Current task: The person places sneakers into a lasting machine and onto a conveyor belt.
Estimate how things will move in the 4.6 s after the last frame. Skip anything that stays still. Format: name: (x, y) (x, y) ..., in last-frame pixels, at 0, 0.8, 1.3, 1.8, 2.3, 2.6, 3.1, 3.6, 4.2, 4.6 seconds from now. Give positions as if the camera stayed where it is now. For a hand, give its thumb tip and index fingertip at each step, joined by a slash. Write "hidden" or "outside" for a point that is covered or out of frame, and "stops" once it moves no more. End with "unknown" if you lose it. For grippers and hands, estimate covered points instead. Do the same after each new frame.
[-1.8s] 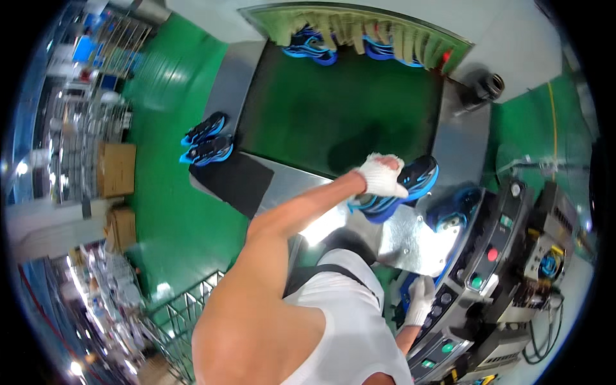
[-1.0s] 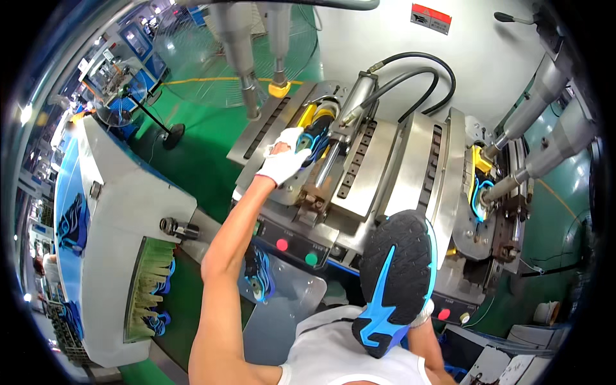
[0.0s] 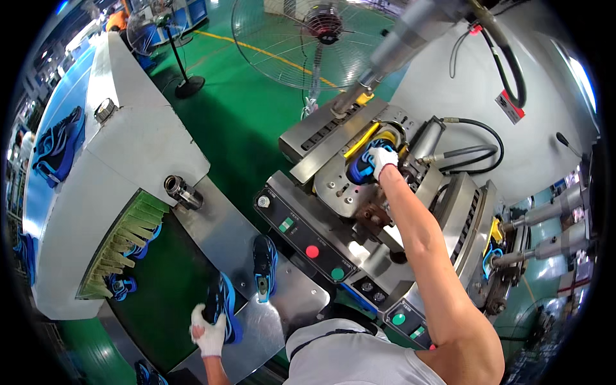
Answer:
black and blue sneaker: (371, 160) (353, 159) (353, 159) hidden hidden hidden hidden hidden hidden hidden
black and blue sneaker: (223, 306) (215, 348) (215, 356) stops
black and blue sneaker: (138, 363) (138, 363) outside (143, 382) outside outside outside outside (266, 369) (238, 330)
left hand: (220, 321)/(200, 311) (238, 347)/(220, 347) outside outside outside outside outside (255, 375)/(262, 376) (207, 356)/(199, 348) (223, 373)/(206, 361)
right hand: (360, 149)/(364, 148) (327, 238)/(345, 206) (342, 287)/(353, 261) (220, 367)/(210, 339) outside outside outside outside (292, 360)/(304, 348) (263, 343)/(267, 330)

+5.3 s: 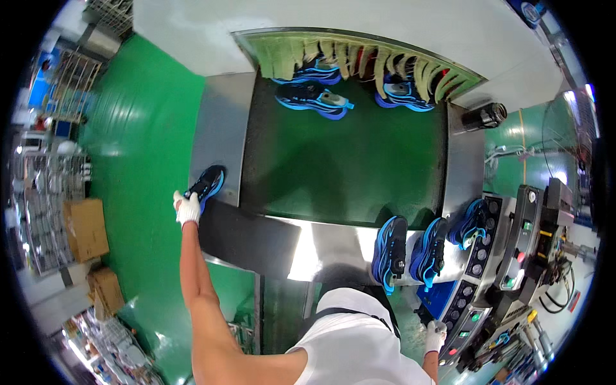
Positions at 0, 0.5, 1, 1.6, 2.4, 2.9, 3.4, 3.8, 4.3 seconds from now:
black and blue sneaker: (205, 186) (426, 263) (438, 341) (431, 349) (433, 270) (423, 225) (443, 256) (447, 224) outside
left hand: (192, 191)/(175, 191) (388, 261)/(387, 247) (448, 331)/(458, 324) (444, 338)/(450, 331) (405, 299)/(406, 277) outside outside outside (329, 40)/outside
right hand: (433, 321)/(440, 320) (404, 286)/(437, 251) (446, 332)/(443, 321) (437, 342)/(435, 332) (437, 266)/(430, 256) (438, 222)/(425, 218) (457, 264)/(442, 253) (460, 224)/(445, 213) (473, 199)/(484, 169)

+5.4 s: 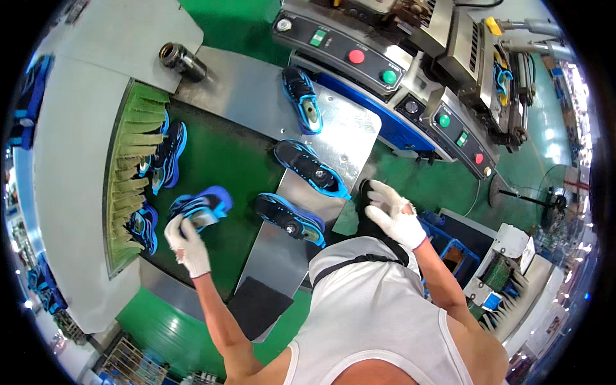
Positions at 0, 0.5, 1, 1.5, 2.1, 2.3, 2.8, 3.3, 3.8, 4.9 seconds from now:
black and blue sneaker: (312, 168) (312, 168) (312, 168) (312, 168) (312, 168) (312, 168) (307, 160) (324, 161) (335, 160) (332, 148)
black and blue sneaker: (199, 209) (528, 128) (488, 214) (546, 113) (505, 74) (524, 84) stops
black and blue sneaker: (501, 79) (501, 79) (485, 70) (484, 91) (352, 111) (355, 111) (358, 121) stops
left hand: (188, 221)/(183, 217) (517, 159)/(529, 149) (490, 80)/(481, 69) (480, 113)/(468, 98) (369, 134)/(340, 130) (377, 134)/(348, 128) (327, 173)/(318, 154) (302, 128)/(302, 136) (293, 213)/(279, 199) (283, 198)/(280, 189)
right hand: (371, 213)/(377, 184) (484, 163)/(484, 148) (480, 235)/(475, 238) (528, 125)/(524, 121) (495, 68)/(502, 69) (484, 82)/(501, 72) (381, 169)/(382, 131) (349, 194)/(350, 147) (354, 181)/(358, 150) (344, 165)/(352, 151)

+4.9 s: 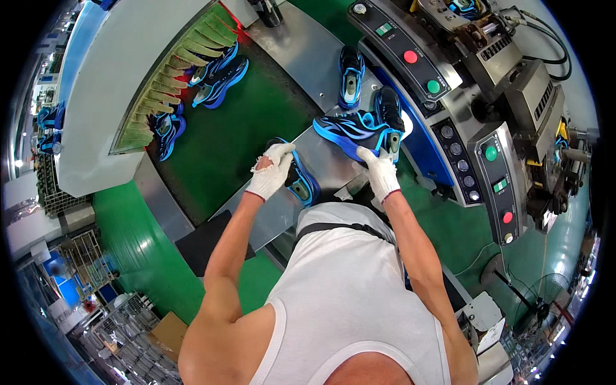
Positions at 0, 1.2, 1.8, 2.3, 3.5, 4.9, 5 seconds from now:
black and blue sneaker: (295, 175) (253, 218) stops
black and blue sneaker: (354, 134) (293, 154) (293, 154) (293, 154) (291, 155) (479, 353) (480, 357)
black and blue sneaker: (390, 117) (390, 123) (337, 160) (325, 151) (325, 150) (429, 372) hidden
left hand: (289, 156)/(290, 147) (281, 217)/(259, 209) (319, 172)/(310, 150) (334, 174)/(339, 156) (308, 178)/(285, 164) (471, 352)/(481, 346) (469, 351)/(476, 348)
right hand: (357, 149)/(372, 144) (384, 136)/(404, 127) (343, 175)/(356, 171) (329, 184)/(341, 160) (329, 174)/(341, 153) (434, 370)/(420, 376) (443, 378)/(435, 383)

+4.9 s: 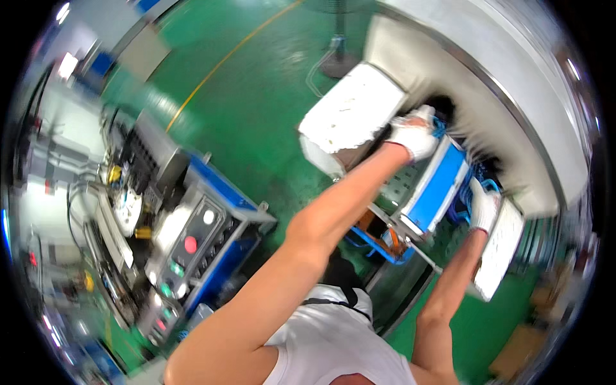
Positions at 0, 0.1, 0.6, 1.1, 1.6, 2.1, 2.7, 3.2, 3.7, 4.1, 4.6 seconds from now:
black and blue sneaker: (109, 256) (109, 256) (109, 256) (109, 256) (109, 256) (109, 256) (105, 264) (108, 267) (119, 246) (109, 272) (107, 268)
black and blue sneaker: outside outside outside outside outside (156, 316) (155, 253) (108, 266) (119, 246) (109, 271) (107, 268)
left hand: (434, 141)/(426, 114) (426, 161)/(423, 141) (223, 377)/(224, 378) outside outside (114, 309)/(104, 306) (101, 262)/(97, 267) (175, 362)/(171, 368) (273, 369)/(286, 382) (261, 372)/(269, 384) outside
right hand: (475, 183)/(489, 191) (484, 174)/(497, 176) (261, 262)/(256, 250) (253, 270)/(253, 260) (233, 377)/(228, 366) (161, 317)/(162, 306) (163, 265)/(163, 243) (104, 263)/(104, 261) (119, 254)/(119, 247) (108, 274)/(104, 263) (174, 279)/(159, 267)

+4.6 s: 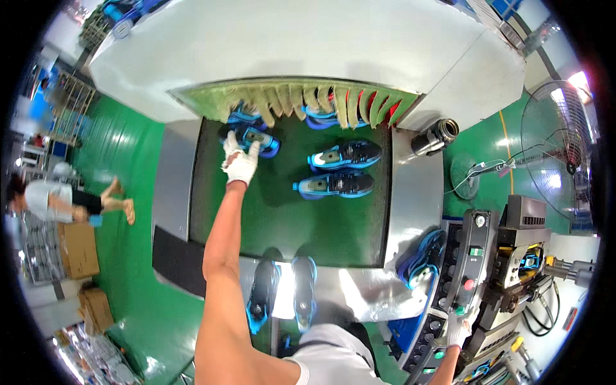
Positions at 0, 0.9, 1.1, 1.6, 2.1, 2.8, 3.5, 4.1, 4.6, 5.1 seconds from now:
black and blue sneaker: (488, 372) (488, 372) (488, 372) (488, 372) (475, 371) (370, 306) (363, 298) (366, 308) outside outside
black and blue sneaker: (250, 141) (412, 294) (435, 348) outside outside (468, 359) (473, 371) (473, 371) (473, 371) hidden
left hand: (260, 144)/(235, 132) (392, 315)/(398, 310) (426, 371)/(437, 365) (465, 369)/(478, 356) (474, 363)/(475, 358) (353, 310)/(343, 290) (315, 306)/(306, 288) (314, 292)/(311, 270) outside outside
right hand: (450, 316)/(468, 310) (374, 311)/(391, 300) (407, 348)/(419, 343) outside outside (470, 349)/(468, 353) (399, 328)/(425, 319) (365, 311)/(367, 311) outside outside

